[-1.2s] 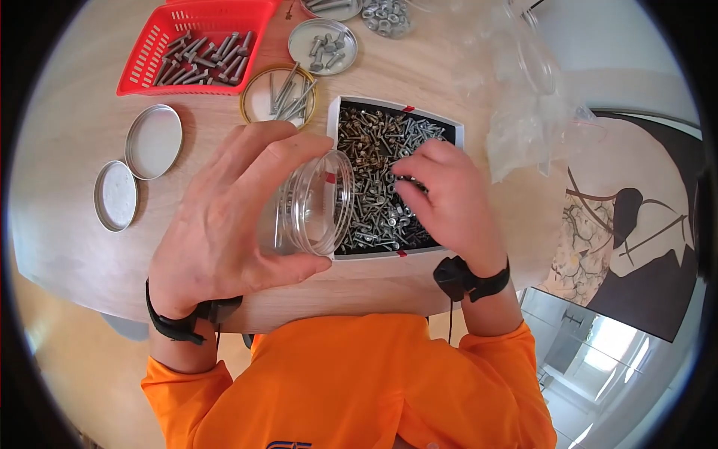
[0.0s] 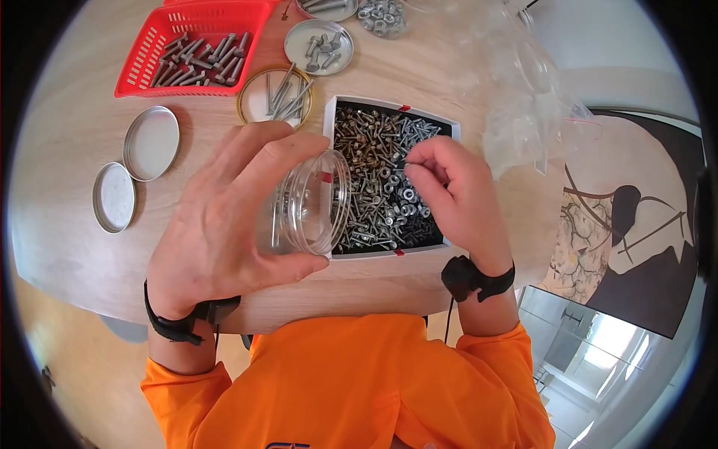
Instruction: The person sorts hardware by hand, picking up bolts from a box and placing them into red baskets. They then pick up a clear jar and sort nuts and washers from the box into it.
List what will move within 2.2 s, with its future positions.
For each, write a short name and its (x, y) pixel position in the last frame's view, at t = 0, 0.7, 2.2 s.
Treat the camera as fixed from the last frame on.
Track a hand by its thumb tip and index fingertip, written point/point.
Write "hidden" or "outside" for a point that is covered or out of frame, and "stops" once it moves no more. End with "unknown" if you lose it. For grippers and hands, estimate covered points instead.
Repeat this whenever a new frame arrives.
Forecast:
right hand: (411, 174)/(413, 167) (408, 167)/(408, 158) (389, 184)/(398, 176)

